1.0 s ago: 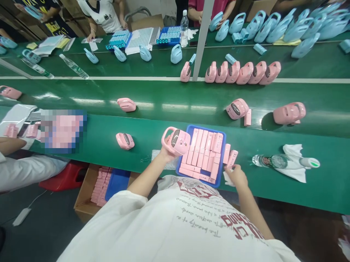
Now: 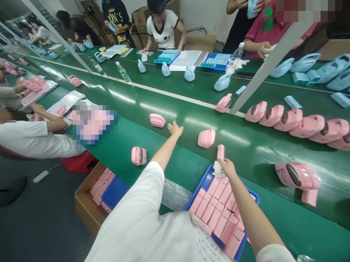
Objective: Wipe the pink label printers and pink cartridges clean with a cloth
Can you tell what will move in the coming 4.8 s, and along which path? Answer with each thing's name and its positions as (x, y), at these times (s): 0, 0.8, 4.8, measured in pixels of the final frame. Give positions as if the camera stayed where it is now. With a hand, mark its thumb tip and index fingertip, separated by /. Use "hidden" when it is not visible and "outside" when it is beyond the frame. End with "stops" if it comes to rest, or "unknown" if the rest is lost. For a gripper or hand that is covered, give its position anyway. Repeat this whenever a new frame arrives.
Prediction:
pink label printer: (157, 120) (170, 149) hidden
white wiping cloth: (218, 170) (250, 211) hidden
pink cartridge: (220, 153) outside outside
left hand: (182, 127)/(176, 123) (167, 145)/(170, 138) unknown
right hand: (218, 159)/(218, 161) (258, 209)/(253, 205) unknown

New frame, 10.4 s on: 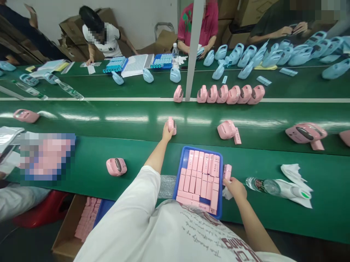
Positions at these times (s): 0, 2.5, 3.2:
pink label printer: (172, 126) (182, 179) (182, 179)
pink label printer: (116, 167) outside hidden
pink cartridge: (227, 173) (207, 130) (207, 130)
left hand: (175, 129)/(168, 121) outside/(199, 228) outside

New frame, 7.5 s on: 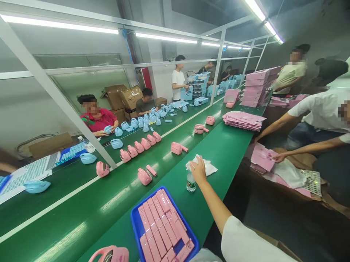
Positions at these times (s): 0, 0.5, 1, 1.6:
pink label printer: hidden (139, 240) (137, 245) outside
white wiping cloth: (195, 163) (133, 229) (129, 249) (145, 204)
clear plastic bottle: (191, 180) (194, 187) stops
right hand: (186, 164)/(187, 159) (144, 243)/(131, 237) (144, 256)/(126, 260) (154, 198)/(149, 201)

